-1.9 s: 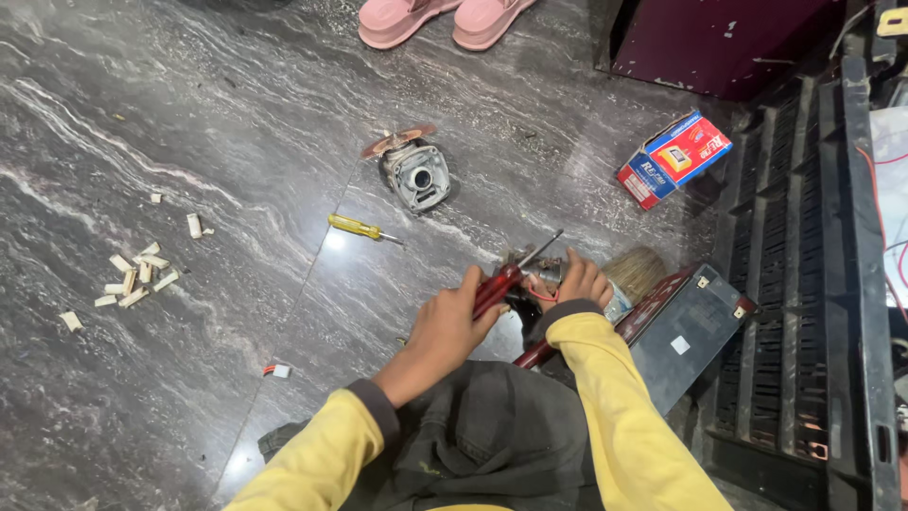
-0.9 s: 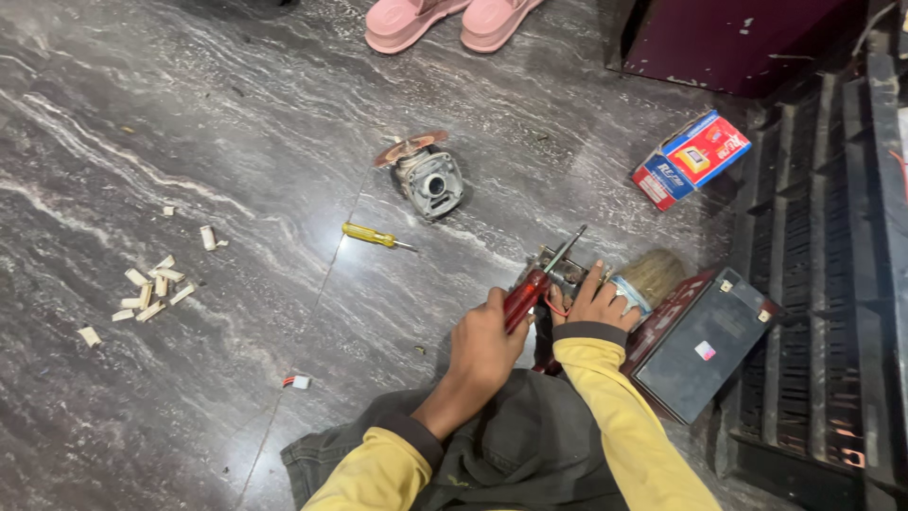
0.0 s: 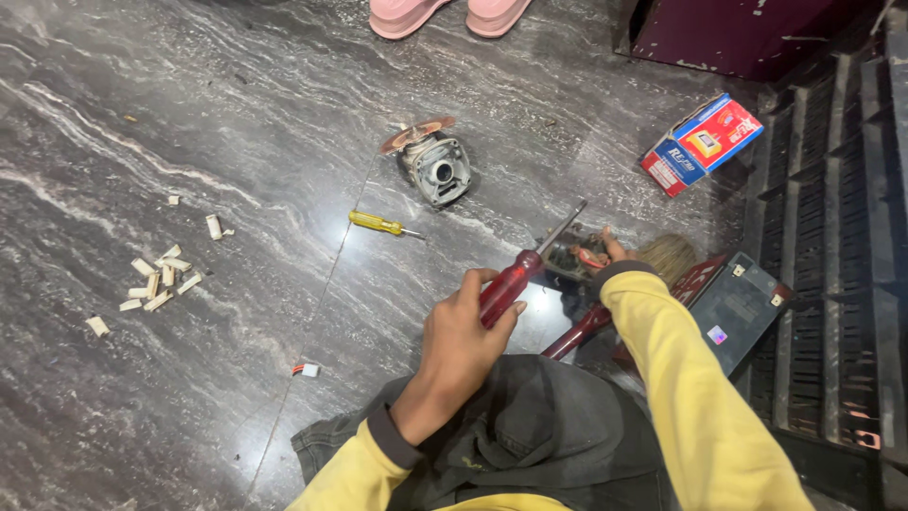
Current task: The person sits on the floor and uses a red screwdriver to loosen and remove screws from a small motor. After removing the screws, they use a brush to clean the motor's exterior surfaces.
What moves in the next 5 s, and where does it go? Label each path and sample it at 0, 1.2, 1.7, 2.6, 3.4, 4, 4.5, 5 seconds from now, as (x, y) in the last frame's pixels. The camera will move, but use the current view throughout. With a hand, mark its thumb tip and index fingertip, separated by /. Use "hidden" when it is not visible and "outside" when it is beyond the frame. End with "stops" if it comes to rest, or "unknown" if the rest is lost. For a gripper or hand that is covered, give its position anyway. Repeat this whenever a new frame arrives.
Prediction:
red-handled screwdriver: (526, 264) (458, 280) (458, 280) (458, 280) (458, 280) (460, 277) (458, 230) (474, 213)
small dusty motor with red wires: (576, 255) (545, 270) (558, 273) (588, 248) (573, 246) (565, 244) stops
left hand: (519, 305)/(494, 277) (533, 275)/(518, 214) (535, 263)/(527, 203) (562, 242)/(561, 198) (563, 231)/(543, 198) (463, 295)/(439, 244) (445, 246)/(417, 206) (426, 186)/(405, 166)
right hand: (573, 245)/(599, 217) (553, 232)/(581, 236) (583, 249)/(604, 245) (602, 267)/(644, 247) (597, 248)/(612, 233) (544, 277)/(592, 225) (537, 277)/(567, 226) (550, 244)/(568, 226)

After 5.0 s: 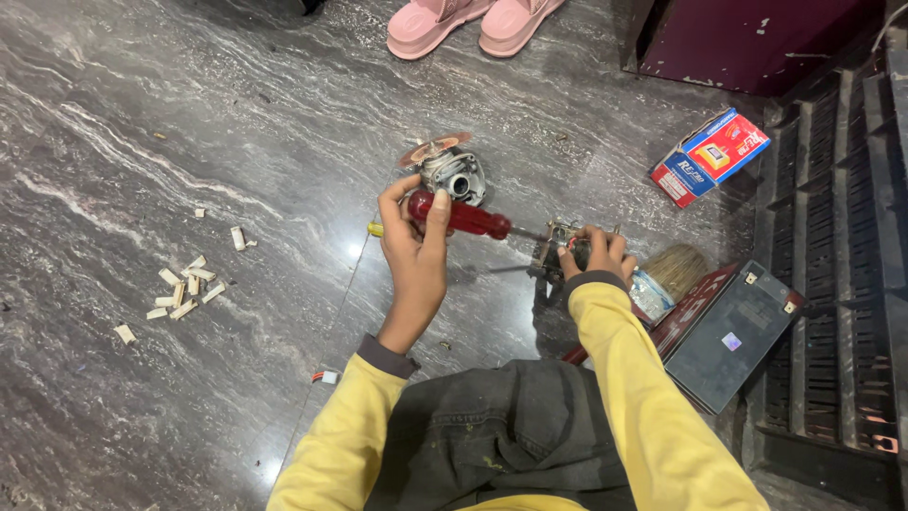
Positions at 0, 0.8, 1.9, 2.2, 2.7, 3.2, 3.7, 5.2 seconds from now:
red-handled screwdriver: (490, 224) (502, 241) (515, 266) (518, 263) (519, 258) (518, 262) (531, 269) (530, 246)
small dusty motor with red wires: (570, 255) (582, 256) (579, 255) (578, 254) (578, 255) (580, 256) (588, 255) (586, 241)
left hand: (442, 198)/(420, 180) (450, 212)/(434, 199) (488, 256)/(470, 236) (498, 261)/(475, 221) (497, 252)/(463, 202) (496, 258)/(465, 212) (516, 273)/(482, 233) (518, 221)/(495, 201)
right hand: (560, 256)/(578, 237) (576, 268)/(596, 220) (579, 269)/(597, 247) (578, 268)/(596, 248) (574, 264)/(594, 244) (581, 274)/(619, 260) (588, 264)/(591, 250) (579, 258)/(588, 230)

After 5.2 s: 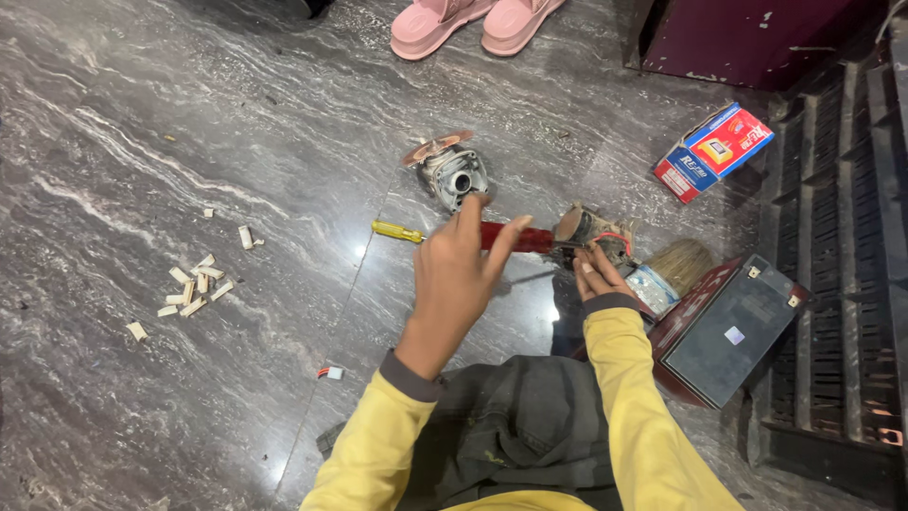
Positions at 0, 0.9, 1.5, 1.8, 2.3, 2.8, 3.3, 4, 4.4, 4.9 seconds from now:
left hand: (520, 217)/(498, 198) (525, 229)/(492, 186) (521, 244)/(497, 187) (513, 236)/(482, 197) (512, 242)/(481, 195) (516, 231)/(486, 188) (512, 209)/(486, 179) (513, 216)/(492, 193) (514, 222)/(479, 171) (516, 224)/(481, 176)
right hand: (584, 256)/(593, 228) (582, 260)/(589, 229) (585, 264)/(589, 231) (587, 262)/(590, 231) (584, 262)/(587, 231) (582, 260)/(586, 228) (582, 270)/(587, 231) stops

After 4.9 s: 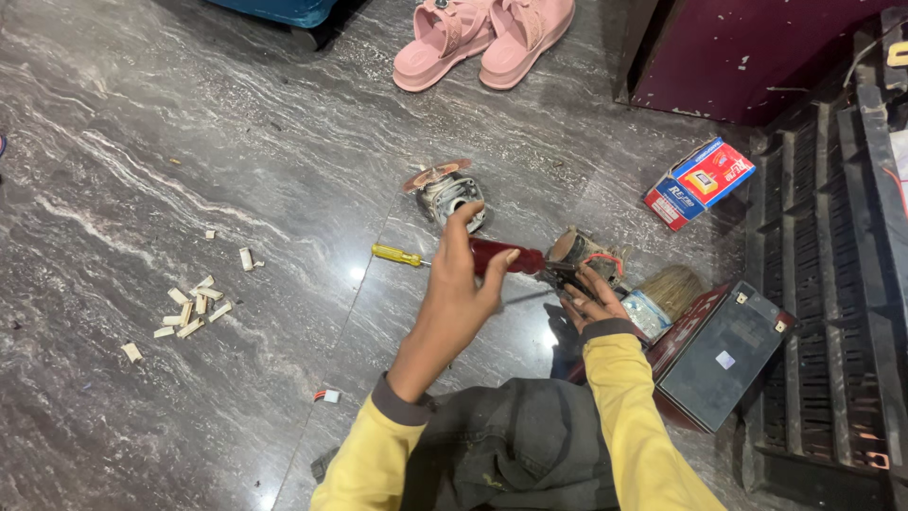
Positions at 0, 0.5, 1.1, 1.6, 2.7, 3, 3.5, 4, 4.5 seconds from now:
red-handled screwdriver: (525, 261) (524, 260) (517, 256) (520, 257) (508, 253) (507, 257) (508, 266) (518, 267) (520, 276)
left hand: (513, 249)/(479, 203) (500, 240)/(478, 215) (492, 238)/(470, 226) (498, 239)/(474, 230) (475, 230)/(458, 205) (471, 237)/(454, 222) (468, 247)/(448, 236) (484, 262)/(455, 217) (493, 270)/(468, 236)
right hand: (571, 299)/(578, 254) (573, 296)/(577, 255) (573, 289)/(574, 257) (571, 291)/(573, 257) (568, 278)/(570, 254) (573, 262)/(573, 252) (580, 262)/(580, 255) (587, 264)/(585, 256) (590, 264)/(587, 256)

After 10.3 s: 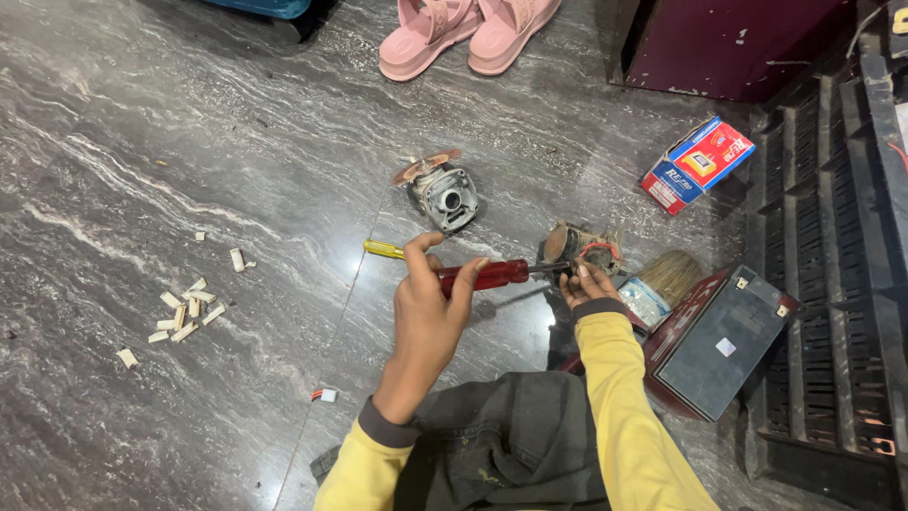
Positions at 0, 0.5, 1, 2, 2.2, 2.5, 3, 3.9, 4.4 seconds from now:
red-handled screwdriver: (511, 271) (507, 264) (488, 279) (467, 297) (469, 297) (468, 298) (470, 298) (487, 302) (492, 306)
left hand: (481, 265)/(438, 232) (470, 250)/(419, 220) (425, 271)/(406, 260) (397, 293)/(401, 288) (398, 295)/(402, 288) (398, 294)/(402, 290) (401, 296)/(405, 291) (418, 308)/(420, 297) (438, 330)/(430, 316)
right hand: (581, 256)/(581, 247) (582, 253)/(581, 243) (572, 262)/(573, 253) (558, 269)/(575, 261) (556, 271)/(570, 259) (556, 270)/(563, 260) (562, 270)/(565, 263) (572, 276)/(578, 267) (567, 279)/(571, 271)

